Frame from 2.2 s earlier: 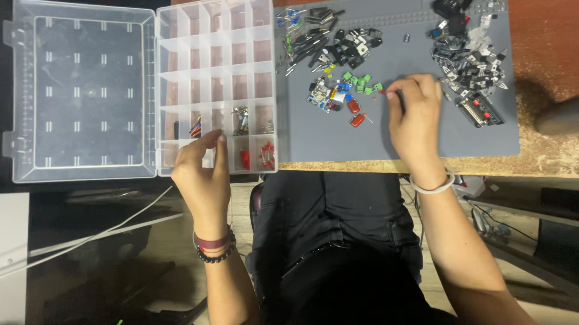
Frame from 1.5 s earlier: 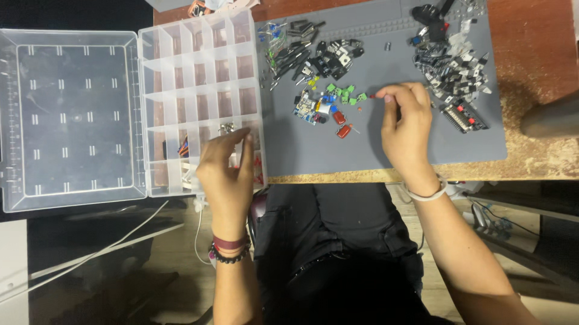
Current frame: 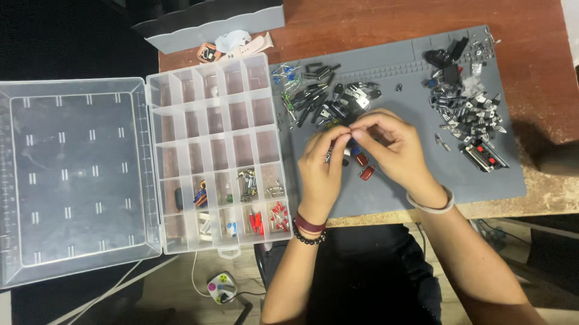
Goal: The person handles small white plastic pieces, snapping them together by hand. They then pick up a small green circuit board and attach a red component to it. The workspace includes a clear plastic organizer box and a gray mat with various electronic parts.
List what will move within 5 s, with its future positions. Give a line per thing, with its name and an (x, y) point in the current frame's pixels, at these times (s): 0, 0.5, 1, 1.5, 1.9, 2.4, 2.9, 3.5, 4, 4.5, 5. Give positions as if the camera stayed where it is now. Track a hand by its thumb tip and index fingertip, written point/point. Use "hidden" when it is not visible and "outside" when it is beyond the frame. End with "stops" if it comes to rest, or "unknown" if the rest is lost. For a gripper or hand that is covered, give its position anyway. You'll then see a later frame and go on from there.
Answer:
small red LED with wire legs: (351, 132) (352, 139) (349, 145) (356, 138) (363, 142) (351, 139) (352, 138) (351, 139) (349, 139) (356, 144) (349, 141)
left hand: (347, 135)/(350, 129) (345, 141)/(353, 144) (338, 143)/(348, 156) (355, 145)/(356, 137) (356, 149)/(362, 142) (348, 144)/(352, 145) (343, 144)/(349, 151) (348, 143)/(348, 136) (345, 143)/(346, 137) (347, 150)/(353, 142) (343, 148)/(348, 142)
right hand: (351, 133)/(351, 128) (355, 137)/(351, 135) (348, 155)/(348, 143) (357, 137)/(359, 134) (367, 133)/(365, 143) (355, 139)/(353, 138) (352, 146)/(356, 118) (352, 137)/(354, 136) (350, 137)/(351, 136) (360, 138)/(359, 144) (353, 142)/(352, 139)

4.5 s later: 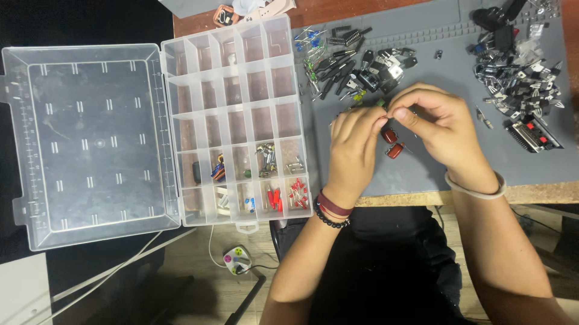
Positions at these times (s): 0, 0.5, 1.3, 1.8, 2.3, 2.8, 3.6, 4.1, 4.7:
right hand: (393, 110)/(391, 116) (385, 114)/(385, 110) (385, 116)/(385, 114) (388, 115)/(390, 112) (388, 114)/(392, 111) (390, 104)/(395, 105) (391, 107)/(388, 111) (385, 117)/(383, 109) (395, 109)/(391, 105)

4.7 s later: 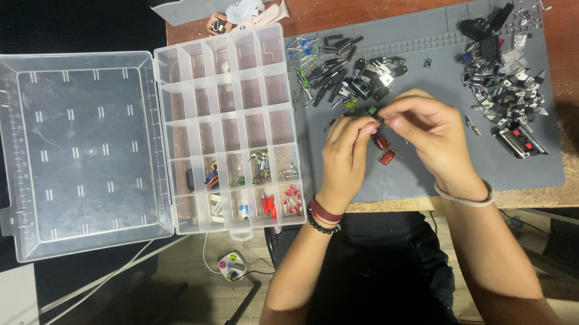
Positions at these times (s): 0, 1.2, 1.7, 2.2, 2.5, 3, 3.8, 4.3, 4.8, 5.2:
left hand: (369, 124)/(378, 123) (384, 130)/(377, 118) (368, 124)/(371, 118) (377, 132)/(382, 128) stops
right hand: (386, 118)/(382, 113) (385, 114)/(385, 124) (374, 123)/(375, 115) (384, 120)/(387, 124) (400, 110)/(391, 116) (379, 123)/(385, 122) (376, 124)/(379, 117) (375, 123)/(385, 127) (376, 126)/(381, 123) (378, 124)/(378, 122)

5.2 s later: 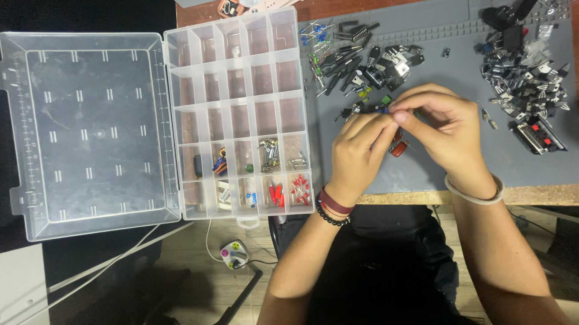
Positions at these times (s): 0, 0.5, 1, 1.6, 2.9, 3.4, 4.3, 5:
left hand: (392, 122)/(394, 122) (394, 121)/(398, 116) (391, 124)/(395, 121) (387, 124)/(392, 120) (388, 121)/(392, 115) (383, 120)/(382, 114) (385, 120)/(386, 114) (381, 120)/(391, 116)

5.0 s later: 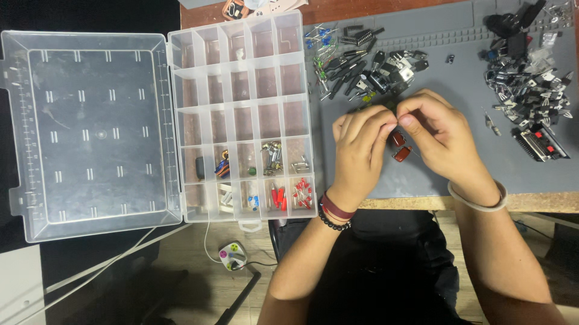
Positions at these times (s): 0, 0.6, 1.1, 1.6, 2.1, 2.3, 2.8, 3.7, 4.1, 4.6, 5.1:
left hand: (387, 125)/(396, 121) (392, 125)/(395, 118) (391, 130)/(397, 124) (402, 131)/(405, 121) (390, 131)/(402, 121) (385, 126)/(391, 120) (387, 124)/(387, 125) (381, 125)/(386, 119) (384, 126)/(389, 121) (381, 128)/(385, 126) (381, 127)/(383, 123)
right hand: (402, 114)/(398, 120) (399, 117)/(403, 119) (402, 115)/(402, 125) (408, 104)/(413, 123) (405, 107)/(407, 125) (403, 114)/(405, 117) (399, 115)/(401, 116) (390, 129)/(394, 117) (397, 120)/(399, 119) (396, 132)/(396, 119) (398, 123)/(401, 119)

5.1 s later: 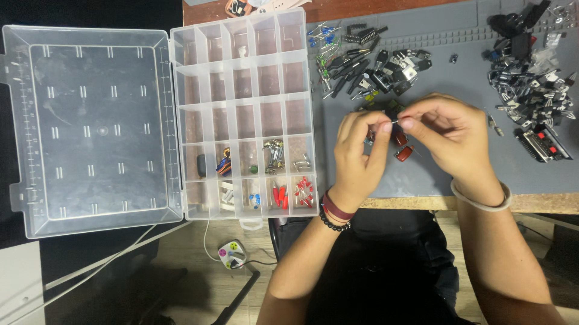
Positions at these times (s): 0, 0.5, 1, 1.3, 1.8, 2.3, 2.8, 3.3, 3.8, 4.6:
left hand: (384, 125)/(386, 122) (388, 125)/(387, 124) (390, 127)/(389, 125) (388, 127)/(385, 128) (395, 127)/(400, 114) (392, 127)/(398, 120) (388, 123)/(393, 115) (391, 125)/(397, 113) (390, 124)/(390, 118) (391, 126)/(397, 121)
right hand: (400, 121)/(403, 118) (398, 125)/(402, 122) (401, 120)/(401, 123) (401, 122)/(400, 125) (404, 118)/(409, 122) (399, 116)/(407, 128) (403, 115)/(406, 102) (405, 112)/(404, 113) stops

